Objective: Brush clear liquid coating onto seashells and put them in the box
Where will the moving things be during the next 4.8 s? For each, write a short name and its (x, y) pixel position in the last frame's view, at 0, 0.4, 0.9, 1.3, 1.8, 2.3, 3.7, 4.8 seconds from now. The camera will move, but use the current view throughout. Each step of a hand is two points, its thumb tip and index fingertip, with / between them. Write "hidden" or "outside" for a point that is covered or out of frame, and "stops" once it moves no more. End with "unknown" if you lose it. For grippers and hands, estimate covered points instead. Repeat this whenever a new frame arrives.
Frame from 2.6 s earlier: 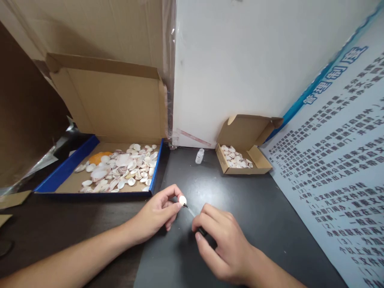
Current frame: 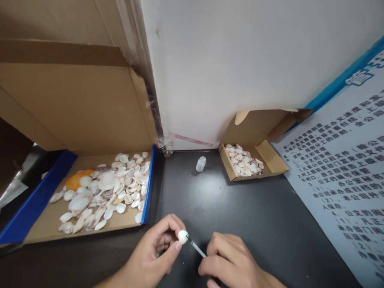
black-capped applicator brush: (202, 254) (198, 256) (198, 248) (204, 241) (205, 236) (215, 235) (202, 238) (208, 246)
small white seashell: (183, 236) (182, 237) (183, 232) (189, 226) (188, 214) (188, 215) (189, 221) (189, 220)
left hand: (181, 241)/(180, 246) (185, 243)/(181, 241) (185, 238)/(182, 237) (192, 231)/(187, 229) (191, 219)/(187, 218) (191, 219)/(187, 220) (194, 227)/(190, 223) (194, 225)/(190, 224)
right hand: (209, 277)/(204, 278) (212, 285)/(201, 283) (210, 272)/(199, 270) (212, 269)/(209, 274) (208, 250)/(209, 256) (211, 241)/(211, 250) (200, 261)/(199, 252) (212, 262)/(207, 262)

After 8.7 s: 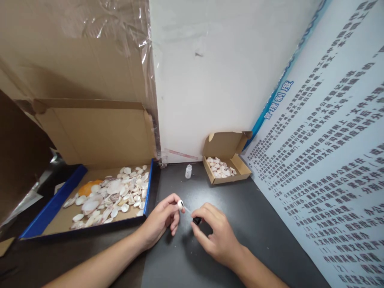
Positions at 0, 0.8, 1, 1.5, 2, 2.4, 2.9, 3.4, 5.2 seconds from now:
left hand: (183, 205)/(181, 209) (183, 205)/(180, 210) (182, 205)/(181, 211) (182, 206)/(180, 210) (183, 206)/(181, 210) (182, 206)/(181, 211) (182, 204)/(179, 205) (182, 207)/(179, 206) (134, 190)/(137, 195)

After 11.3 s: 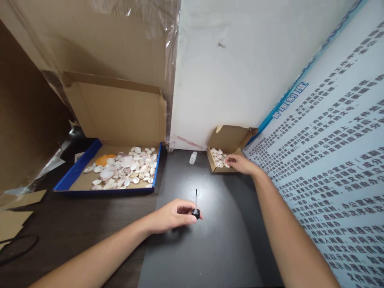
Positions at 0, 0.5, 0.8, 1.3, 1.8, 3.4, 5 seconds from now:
black-capped applicator brush: (196, 210) (196, 209) (197, 209) (197, 210) (196, 211) (195, 204) (188, 193)
left hand: (200, 221)/(203, 222) (200, 220)/(202, 222) (200, 221)/(202, 222) (200, 221)/(202, 222) (200, 221)/(202, 222) (198, 214)/(200, 215) (192, 196)/(192, 201)
right hand: (229, 163)/(226, 164) (229, 156)/(225, 157) (226, 160)/(221, 158) (224, 163)/(223, 161) (227, 161)/(226, 161) (226, 165)/(223, 162) unknown

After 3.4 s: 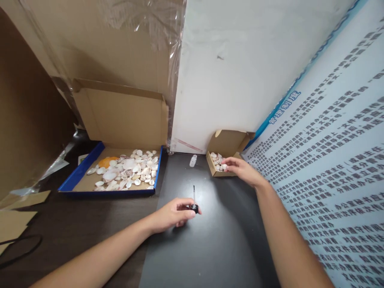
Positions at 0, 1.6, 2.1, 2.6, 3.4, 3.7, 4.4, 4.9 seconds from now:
black-capped applicator brush: (195, 206) (188, 194) (189, 195) (189, 194) (190, 192) (196, 188) (199, 182) (196, 185)
left hand: (198, 214)/(200, 216) (193, 198)/(192, 203) (193, 199)/(193, 204) (193, 199)/(191, 204) (190, 200)/(188, 201) (188, 195)/(187, 193) (190, 191)/(186, 188) (189, 191)/(185, 188)

